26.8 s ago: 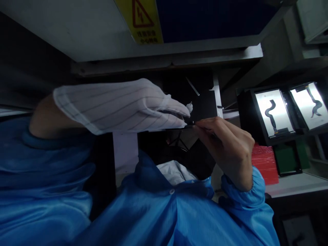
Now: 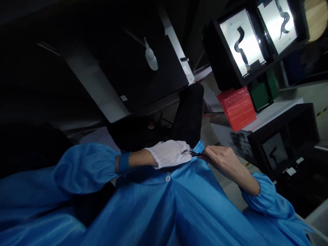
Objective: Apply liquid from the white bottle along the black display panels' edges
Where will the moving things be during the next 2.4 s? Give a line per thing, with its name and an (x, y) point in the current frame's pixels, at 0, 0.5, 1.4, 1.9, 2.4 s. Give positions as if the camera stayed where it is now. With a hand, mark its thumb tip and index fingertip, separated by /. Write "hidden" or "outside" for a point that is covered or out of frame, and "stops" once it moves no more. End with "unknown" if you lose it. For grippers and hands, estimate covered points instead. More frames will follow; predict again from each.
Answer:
black display panel: (194, 154) (196, 153) (195, 152) (192, 148) (172, 136)
left hand: (186, 154)/(186, 156) (188, 152)/(190, 156) (189, 151)/(187, 155) (187, 150)/(184, 154) (174, 133)/(169, 136)
right hand: (198, 155)/(204, 158) (201, 154)/(203, 160) (198, 152)/(199, 156) (194, 148)/(198, 151) (188, 134)/(186, 121)

